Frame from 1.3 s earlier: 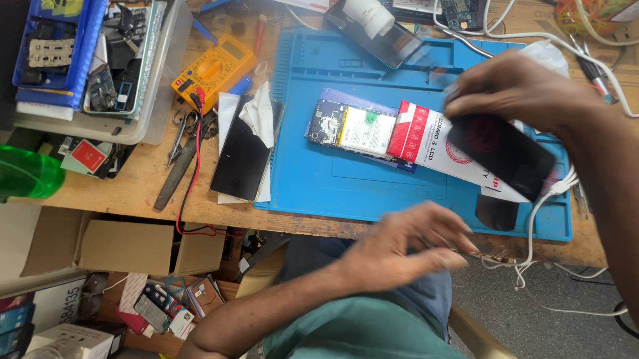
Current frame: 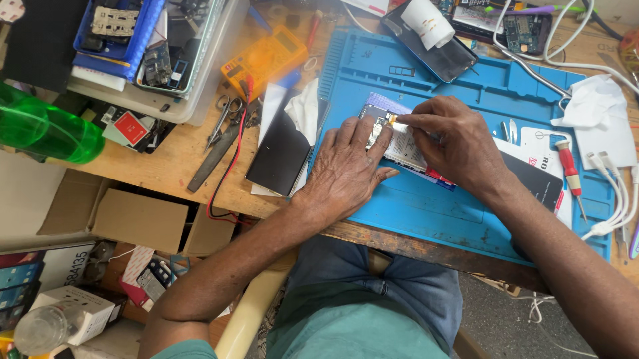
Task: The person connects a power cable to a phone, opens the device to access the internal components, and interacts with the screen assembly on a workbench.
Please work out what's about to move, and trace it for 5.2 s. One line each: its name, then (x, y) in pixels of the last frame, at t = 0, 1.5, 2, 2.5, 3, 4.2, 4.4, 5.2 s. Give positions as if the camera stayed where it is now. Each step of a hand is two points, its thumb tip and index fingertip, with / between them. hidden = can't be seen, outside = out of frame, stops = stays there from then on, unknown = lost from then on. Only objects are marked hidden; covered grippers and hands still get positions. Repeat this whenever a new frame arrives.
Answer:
opened phone body with exposed battery: (404, 143) (406, 145) (405, 146) (406, 146) (402, 146) (406, 150) (405, 151) (412, 157)
right hand: (415, 132)/(402, 122) (409, 137)/(390, 124) (413, 136)/(392, 120) (413, 138)/(393, 123) (408, 142)/(391, 126) (419, 134)/(400, 118) (416, 134)/(396, 119) (457, 167)/(452, 126)

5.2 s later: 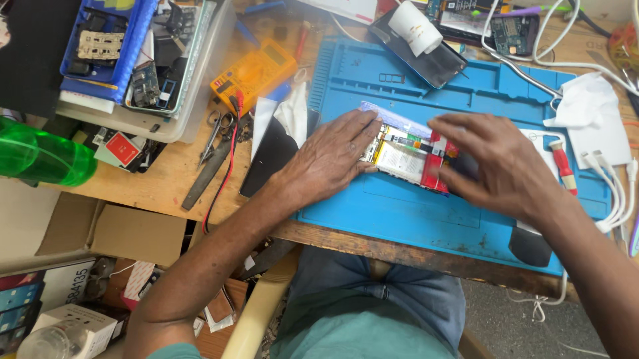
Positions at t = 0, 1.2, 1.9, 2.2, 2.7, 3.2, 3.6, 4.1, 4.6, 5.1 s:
opened phone body with exposed battery: (399, 157) (392, 148) (390, 148) (390, 147) (402, 144) (421, 142) stops
left hand: (374, 169)/(378, 118) (375, 148)/(384, 119) (374, 149)/(384, 120) (374, 149)/(383, 120) (369, 146)/(383, 117) (380, 148)/(392, 117) stops
right hand: (442, 166)/(434, 127) (389, 175)/(391, 167) (386, 173)/(393, 170) (386, 174)/(392, 170) (391, 175)/(398, 176) (399, 172)/(403, 174) (396, 172)/(400, 174) stops

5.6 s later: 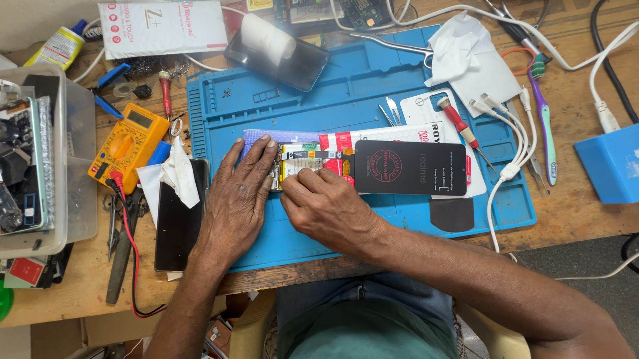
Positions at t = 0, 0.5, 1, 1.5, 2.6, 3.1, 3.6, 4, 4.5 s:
left hand: (269, 180)/(273, 146) (267, 177)/(268, 143) (337, 218)/(321, 140) (347, 204)/(348, 126) (348, 204)/(348, 125) (360, 134)/(336, 94) (335, 82)/(329, 58) (307, 80)/(293, 69) (311, 80)/(295, 71)
right hand: (296, 198)/(301, 198) (283, 266)/(300, 255) (401, 218)/(382, 133) (413, 206)/(392, 139) (484, 131)/(499, 96) (478, 28)/(479, 21) (496, 25)/(474, 21) (490, 27)/(473, 20) (492, 23)/(483, 24)

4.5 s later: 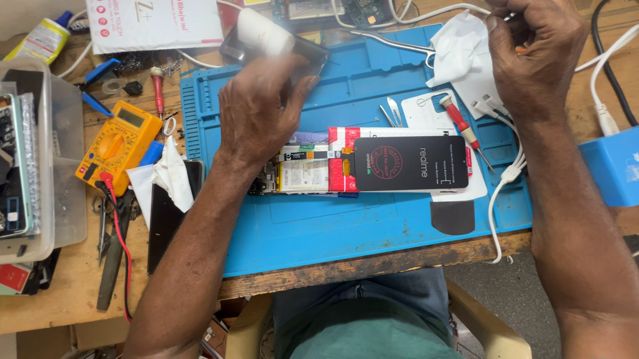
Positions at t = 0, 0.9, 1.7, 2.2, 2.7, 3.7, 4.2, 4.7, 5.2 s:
red and white precision screwdriver: (462, 125) (462, 125) (462, 125) (462, 125) (469, 130) (456, 103) stops
left hand: (315, 80)/(298, 70) (315, 79)/(301, 70) (315, 77)/(302, 68) (294, 61)/(287, 54) (198, 22)/(217, 29) (226, 29)/(238, 36) (228, 29)/(239, 33) (228, 29)/(239, 35) (230, 32)/(244, 35)
right hand: (501, 23)/(493, 23) (507, 20)/(497, 17) (543, 18)/outside (532, 20)/(516, 4) (453, 114)/(467, 97) (455, 56)/(462, 53) (533, 19)/outside (536, 28)/(498, 39) (523, 34)/(491, 45)

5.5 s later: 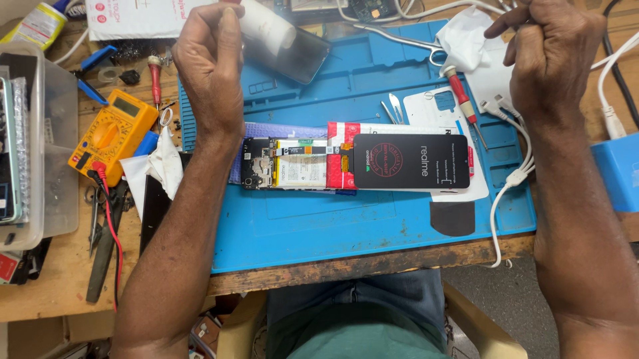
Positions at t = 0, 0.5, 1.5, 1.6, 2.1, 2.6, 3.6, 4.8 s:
left hand: (233, 20)/(245, 22) (236, 21)/(248, 23) (237, 22)/(249, 25) (238, 22)/(249, 25) (235, 32)/(237, 20) (229, 39)/(220, 8) (236, 34)/(232, 11) (239, 36)/(238, 13)
right hand: (537, 31)/(501, 38) (547, 25)/(501, 29) (540, 18)/(504, 21) (540, 20)/(504, 18) (541, 26)/(522, 23) (548, 31)/(535, 17) (536, 29)/(525, 24) (540, 23)/(522, 26)

